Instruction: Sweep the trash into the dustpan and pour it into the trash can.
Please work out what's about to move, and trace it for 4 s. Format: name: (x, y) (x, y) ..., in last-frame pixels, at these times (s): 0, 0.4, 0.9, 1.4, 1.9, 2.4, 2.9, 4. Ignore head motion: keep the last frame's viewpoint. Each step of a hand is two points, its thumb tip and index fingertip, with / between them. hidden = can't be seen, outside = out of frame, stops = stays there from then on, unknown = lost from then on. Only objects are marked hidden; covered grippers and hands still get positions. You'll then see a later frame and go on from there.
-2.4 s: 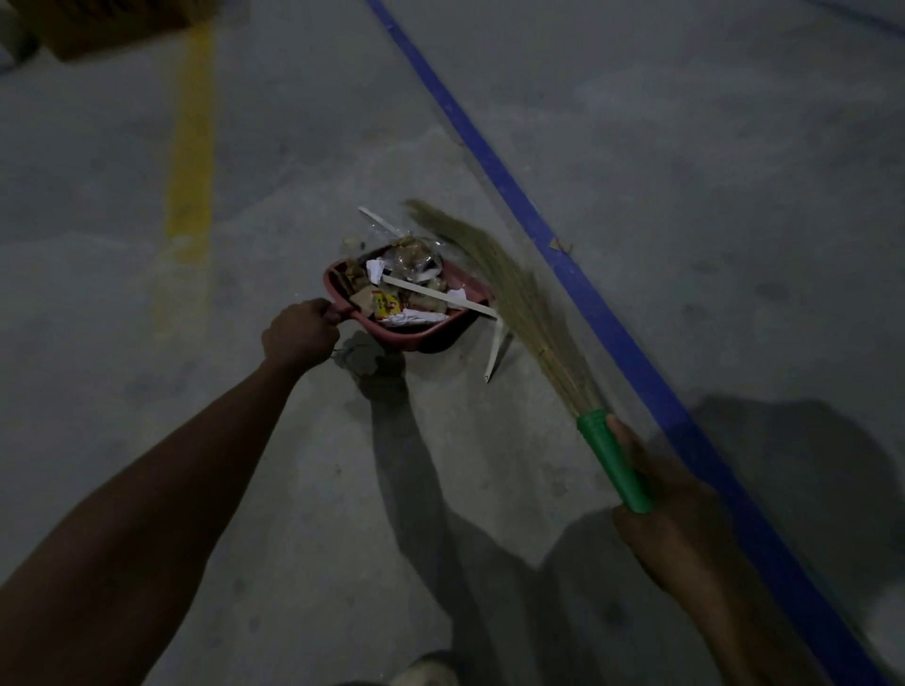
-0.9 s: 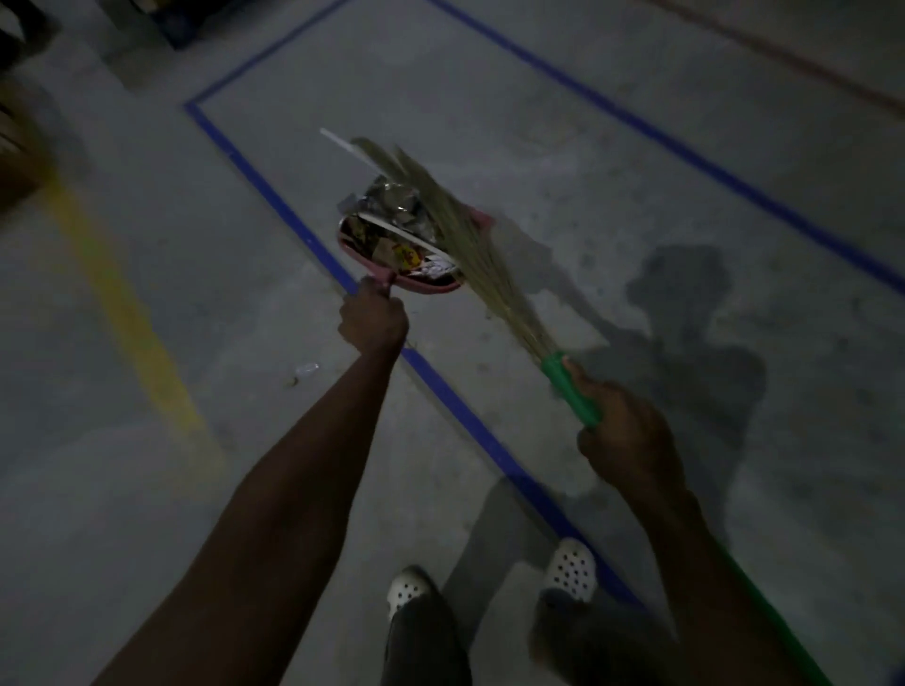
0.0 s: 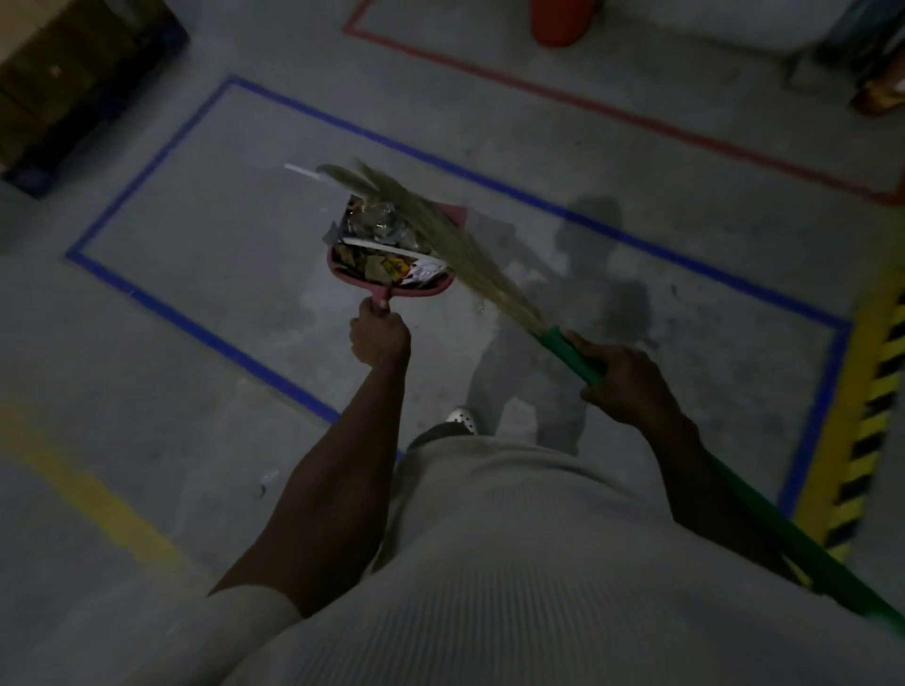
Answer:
red plastic dustpan: (393, 257) (444, 134) outside outside outside outside outside outside
grass broom with green handle: (544, 332) (567, 209) (657, 23) outside outside outside outside outside
pile of paper, cardboard and plastic trash: (385, 245) (437, 135) outside outside outside outside outside outside
left hand: (384, 313)/(379, 300) (423, 178)/(423, 175) (514, 21)/(510, 25) outside outside outside outside outside
right hand: (585, 391)/(567, 319) (590, 262)/(593, 193) (677, 68)/(676, 19) outside outside outside outside outside

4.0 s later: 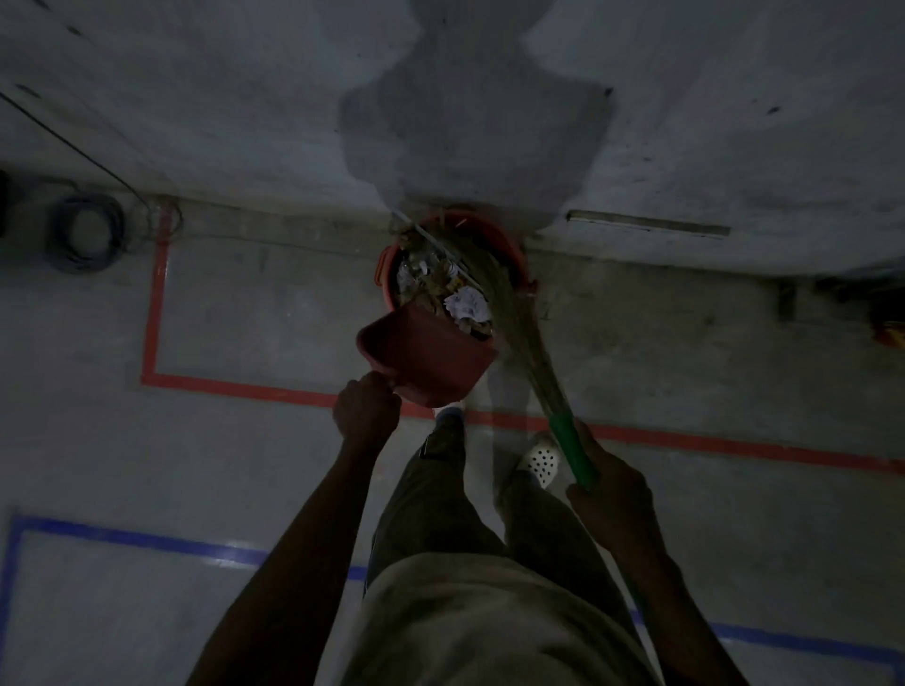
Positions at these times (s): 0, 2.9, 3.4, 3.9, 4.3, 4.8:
red plastic dustpan: (424, 355) (491, 377) (625, 499) (795, 653) outside outside
grass broom with green handle: (557, 414) (645, 459) (717, 606) outside outside outside
left hand: (387, 392)/(384, 383) (466, 408)/(455, 388) unknown
right hand: (567, 480)/(583, 413) (667, 537)/(665, 456) unknown

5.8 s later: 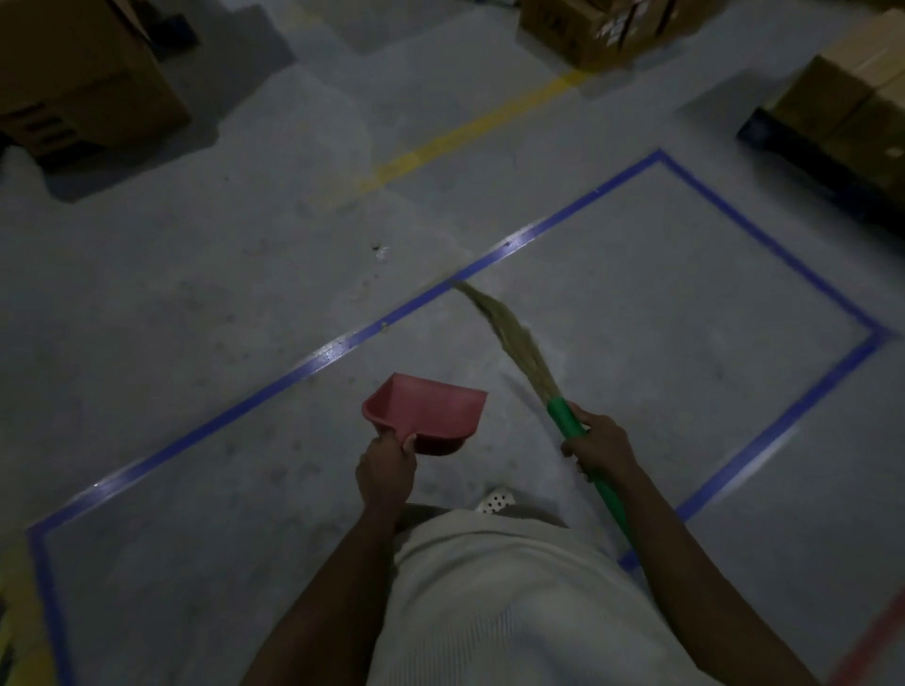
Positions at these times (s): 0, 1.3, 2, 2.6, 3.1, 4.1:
red plastic dustpan: (426, 412) (366, 333) (379, 337) (370, 335) (356, 330) (330, 292)
grass broom with green handle: (554, 403) (433, 301) (425, 311) (410, 313) (386, 297) (376, 276)
left hand: (409, 432)/(393, 445) (368, 341)/(360, 356) (381, 346)/(377, 360) (374, 340)/(366, 353) (360, 337)/(353, 349) (328, 299)/(323, 314)
right hand: (565, 452)/(568, 404) (453, 302)/(443, 297) (442, 317)/(433, 308) (427, 322)/(418, 313) (401, 312)/(392, 298) (384, 286)/(384, 279)

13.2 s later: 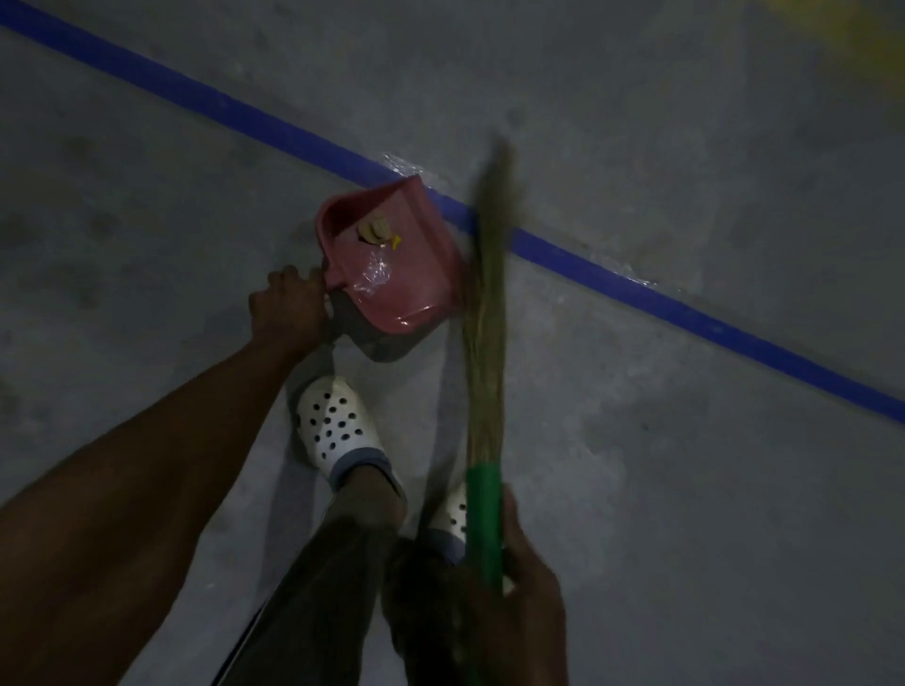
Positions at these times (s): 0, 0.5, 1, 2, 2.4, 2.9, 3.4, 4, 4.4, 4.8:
red plastic dustpan: (392, 256) (392, 227) (288, 236) (247, 196) (112, 221) (106, 234) (3, 229) hidden hidden hidden
grass broom with green handle: (484, 460) (461, 430) (483, 374) (365, 309) (259, 312) (244, 354) (139, 368) hidden hidden hidden
small cardboard and clear plastic scraps: (378, 246) (388, 216) (269, 230) (231, 194) (101, 224) (95, 234) outside hidden hidden hidden
left hand: (321, 314)/(309, 282) (318, 285)/(310, 257) (210, 332)/(201, 302) (175, 276)/(161, 264) (82, 315)/(54, 305) (67, 334)/(50, 323) outside unknown
right hand: (479, 519)/(512, 487) (459, 467)/(483, 457) (453, 483)/(488, 400) (299, 349)/(402, 302) (261, 381)/(305, 306) (248, 437)/(268, 340) (168, 538)/(160, 364) unknown

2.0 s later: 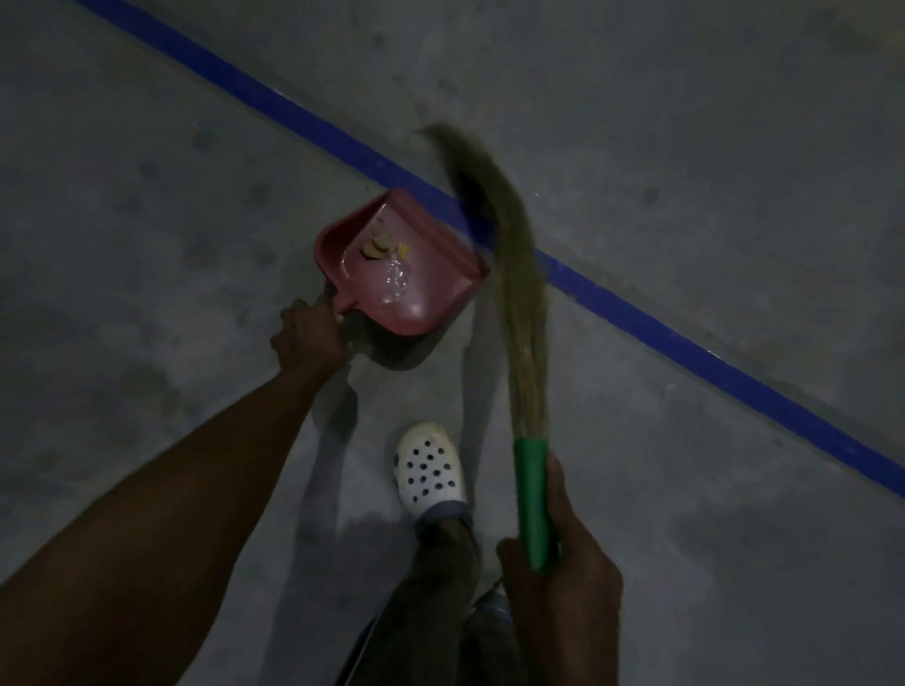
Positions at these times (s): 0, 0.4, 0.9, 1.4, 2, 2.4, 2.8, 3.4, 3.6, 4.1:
red plastic dustpan: (400, 263) (287, 270) (280, 280) (224, 287) outside hidden hidden hidden hidden hidden
grass broom with green handle: (530, 438) (415, 399) (397, 434) (364, 494) hidden hidden hidden hidden hidden hidden
small cardboard and clear plastic scraps: (387, 260) (279, 271) (272, 279) (214, 283) outside hidden hidden hidden hidden hidden
left hand: (331, 328)/(320, 314) (251, 348)/(232, 335) (237, 361)/(225, 348) (179, 393)/(168, 362) outside unknown
right hand: (475, 476)/(559, 428) (412, 467)/(454, 398) (391, 514)/(419, 425) (369, 655)/(386, 500) unknown

